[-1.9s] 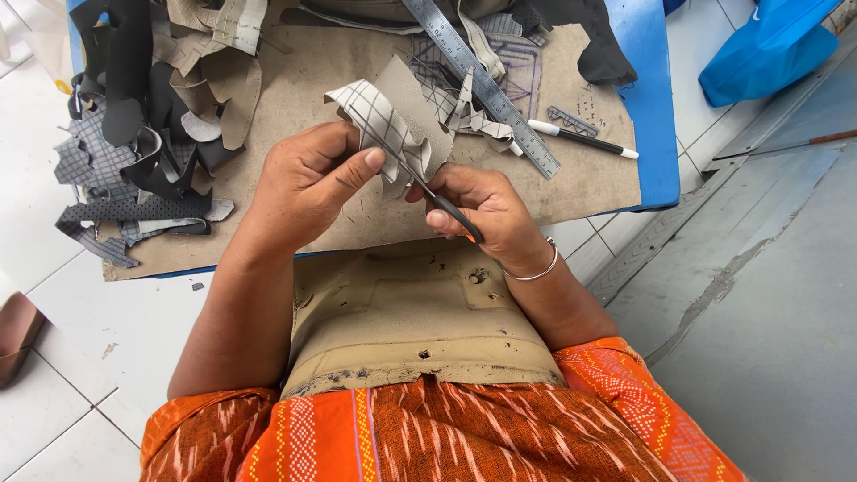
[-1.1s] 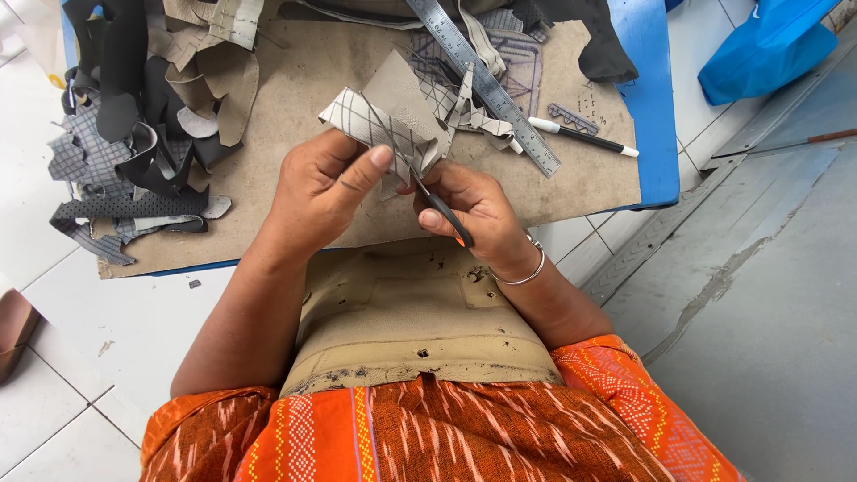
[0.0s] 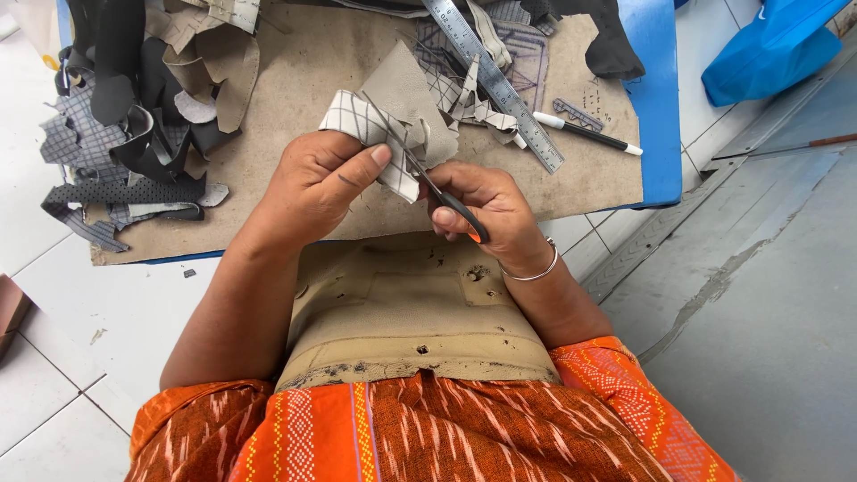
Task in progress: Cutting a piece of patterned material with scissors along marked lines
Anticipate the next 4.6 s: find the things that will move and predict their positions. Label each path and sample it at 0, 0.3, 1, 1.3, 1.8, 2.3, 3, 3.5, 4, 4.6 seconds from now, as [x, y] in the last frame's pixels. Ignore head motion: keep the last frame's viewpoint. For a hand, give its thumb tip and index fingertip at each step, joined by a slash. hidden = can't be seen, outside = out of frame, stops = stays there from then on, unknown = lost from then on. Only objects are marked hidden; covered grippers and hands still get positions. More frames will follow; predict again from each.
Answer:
beige material with white grid-marked backing: [388, 126] [388, 125] [389, 125] [388, 127] [394, 130] [398, 114] [415, 85] [412, 99] [404, 108] [405, 109]
left hand: [386, 144]/[367, 187] [378, 157]/[364, 189] [381, 146]/[368, 183] [367, 160]/[346, 192] [383, 158]/[359, 193] [378, 129]/[374, 158] [386, 118]/[390, 144] [403, 136]/[397, 162] [379, 131]/[381, 144] [386, 137]/[387, 155]
right hand: [434, 213]/[422, 192] [432, 216]/[420, 190] [425, 213]/[414, 192] [427, 220]/[412, 197] [425, 224]/[409, 198] [424, 213]/[412, 185] [421, 197]/[408, 175] [430, 187]/[419, 162] [419, 199]/[408, 170] [422, 200]/[414, 176]

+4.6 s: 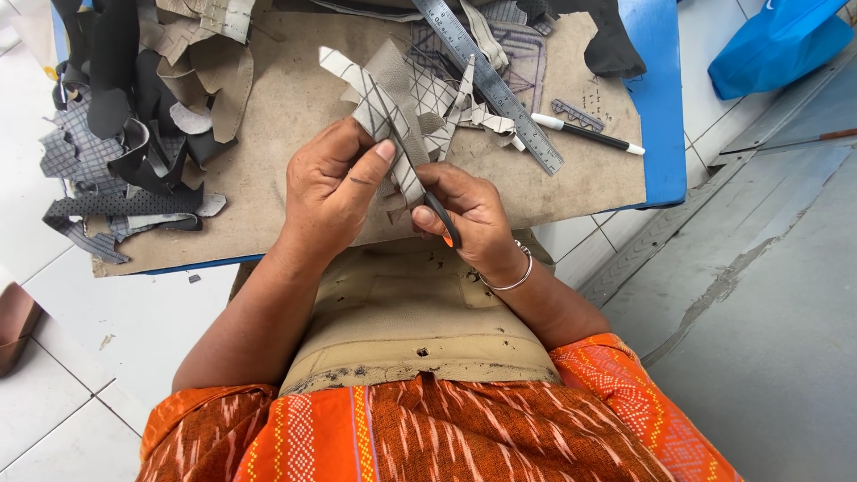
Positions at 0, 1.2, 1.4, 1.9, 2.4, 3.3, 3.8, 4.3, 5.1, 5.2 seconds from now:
black and orange scissors: [419, 183] [421, 174] [421, 167] [410, 182] [411, 184] [490, 141] [505, 150] [475, 133] [456, 127] [458, 121]
beige material with white grid-marked backing: [398, 115] [398, 115] [399, 115] [390, 122] [393, 123] [392, 112] [399, 111] [332, 101] [389, 146] [386, 144]
left hand: [380, 144]/[382, 161] [379, 140]/[384, 161] [383, 144]/[388, 165] [371, 149]/[367, 169] [370, 157]/[369, 178] [337, 146]/[359, 108] [335, 83]/[328, 21] [288, 40]/[272, 26] [361, 116]/[356, 66] [374, 122]/[313, 52]
right hand: [419, 206]/[410, 182] [419, 203]/[406, 179] [421, 199]/[409, 177] [425, 214]/[410, 189] [418, 216]/[404, 191] [479, 170]/[499, 119] [503, 189]/[507, 149] [527, 135]/[441, 137] [441, 159]/[442, 126] [448, 148]/[453, 122]

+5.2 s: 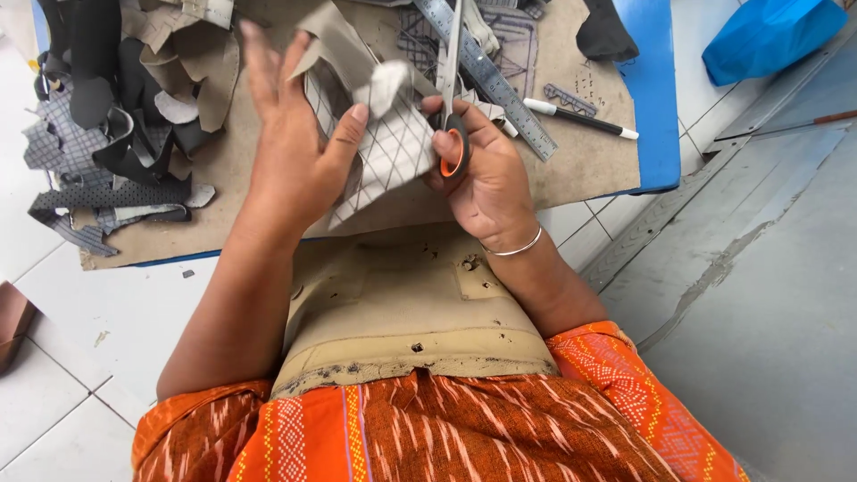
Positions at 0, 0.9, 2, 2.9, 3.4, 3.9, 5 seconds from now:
black and orange scissors: [447, 107] [456, 98] [407, 130] [406, 139] [416, 142] [431, 140] [433, 145]
beige material with white grid-marked backing: [375, 131] [374, 108] [366, 33] [369, 46] [375, 49] [377, 48] [368, 61]
left hand: [363, 109]/[298, 39] [368, 159]/[384, 90] [364, 71]/outside [367, 88]/[336, 22] [379, 100]/[356, 45] [398, 113]/[379, 80] [388, 129]/[377, 89]
right hand: [438, 135]/[443, 108] [440, 133]/[439, 101] [424, 181]/[415, 142] [426, 196]/[417, 151] [428, 192]/[409, 143] [436, 184]/[418, 139] [445, 192]/[433, 141]

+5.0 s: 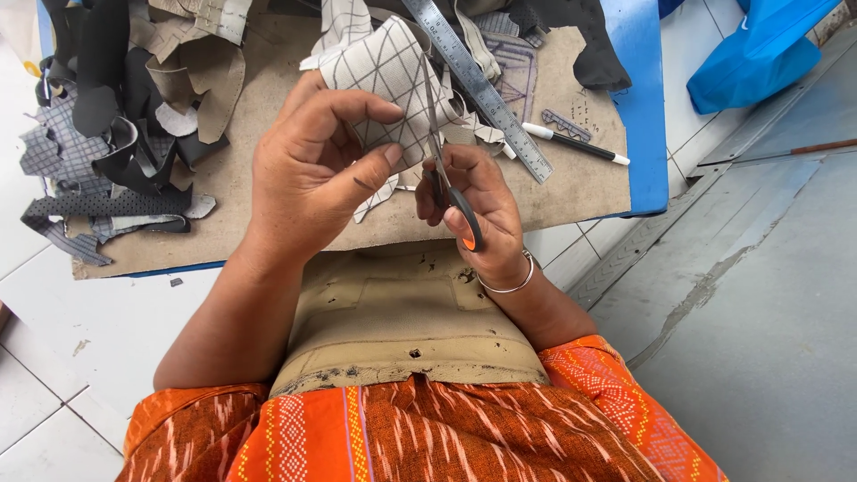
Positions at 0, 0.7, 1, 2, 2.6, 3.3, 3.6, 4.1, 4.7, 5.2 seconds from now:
black and orange scissors: [441, 166] [425, 186] [424, 193] [424, 198] [419, 197] [421, 213] [419, 209] [421, 192] [423, 176] [423, 172]
beige material with white grid-marked backing: [386, 86] [384, 110] [383, 115] [396, 120] [380, 124] [391, 139] [391, 136] [396, 120] [400, 106] [396, 100]
left hand: [399, 149]/[390, 111] [384, 188]/[383, 64] [383, 196]/[385, 68] [404, 206]/[400, 71] [382, 178]/[364, 63] [389, 209]/[386, 75] [393, 204]/[381, 72] [374, 146]/[336, 56] [381, 136]/[357, 111] [386, 145]/[368, 126]
right hand: [452, 212]/[440, 162] [458, 235]/[436, 191] [458, 240]/[437, 196] [451, 239]/[430, 196] [448, 237]/[426, 199] [442, 242]/[409, 198] [439, 240]/[414, 197] [429, 224]/[422, 179] [440, 209]/[415, 160] [436, 213]/[426, 159]

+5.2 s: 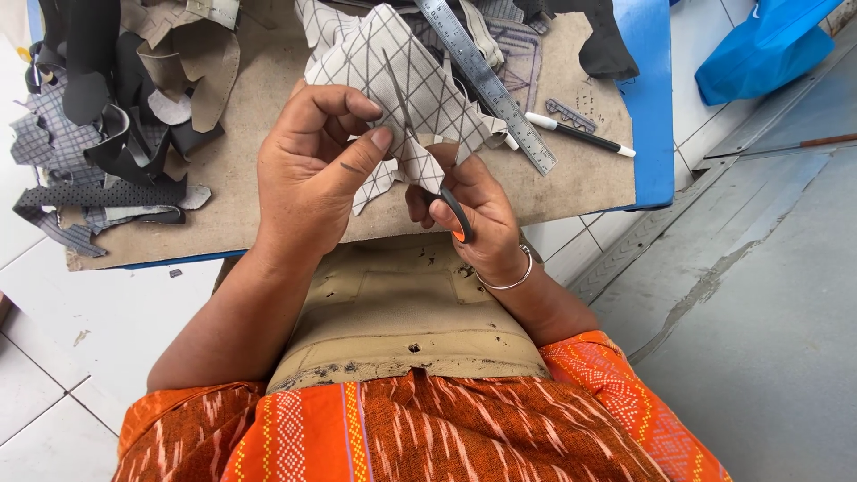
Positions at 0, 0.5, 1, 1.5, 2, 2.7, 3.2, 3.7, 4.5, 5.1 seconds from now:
black and orange scissors: [423, 163] [431, 159] [433, 164] [425, 170] [418, 181] [416, 179] [418, 170] [419, 162] [429, 154] [431, 157]
beige material with white grid-marked backing: [395, 88] [393, 80] [387, 85] [380, 90] [389, 110] [373, 113] [386, 105] [387, 90] stops
left hand: [385, 136]/[366, 116] [398, 145]/[380, 115] [396, 151]/[378, 122] [378, 163]/[358, 66] [380, 190]/[381, 82] [358, 140]/[320, 30] [378, 135]/[332, 57] [389, 144]/[336, 61] [397, 151]/[343, 104] [393, 162]/[382, 149]
right hand: [437, 206]/[427, 150] [442, 201]/[427, 153] [444, 204]/[432, 161] [447, 217]/[434, 175] [443, 227]/[425, 184] [436, 220]/[426, 180] [440, 213]/[426, 173] [438, 209]/[422, 165] [442, 201]/[434, 157] [448, 205]/[432, 163]

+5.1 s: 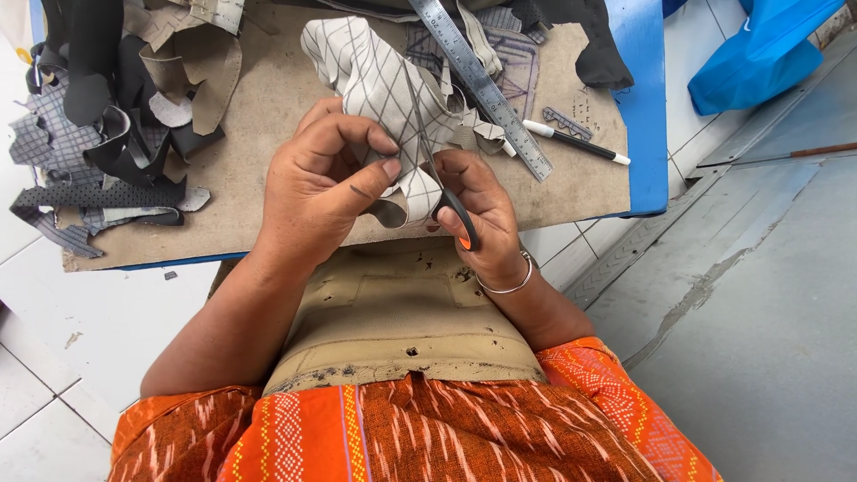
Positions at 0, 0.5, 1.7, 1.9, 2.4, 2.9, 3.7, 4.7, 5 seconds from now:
black and orange scissors: [431, 163] [425, 171] [438, 181] [438, 174] [442, 186] [459, 187] [453, 196] [440, 203] [439, 206]
beige material with white grid-marked backing: [386, 99] [375, 103] [382, 129] [388, 131] [381, 139] [381, 142] [389, 169] [383, 174] [381, 175]
left hand: [393, 167]/[383, 154] [388, 166]/[387, 148] [353, 176]/[355, 92] [354, 165]/[346, 59] [347, 181]/[362, 131] [374, 191]/[379, 135] [364, 230]/[402, 163] [344, 250]/[404, 161] [333, 252]/[399, 163]
right hand: [448, 210]/[432, 169] [441, 216]/[433, 175] [470, 224]/[449, 185] [464, 215]/[448, 177] [479, 229]/[454, 191] [480, 221]/[463, 184] [489, 222]/[454, 191] [475, 226]/[453, 208] [480, 224]/[447, 207]

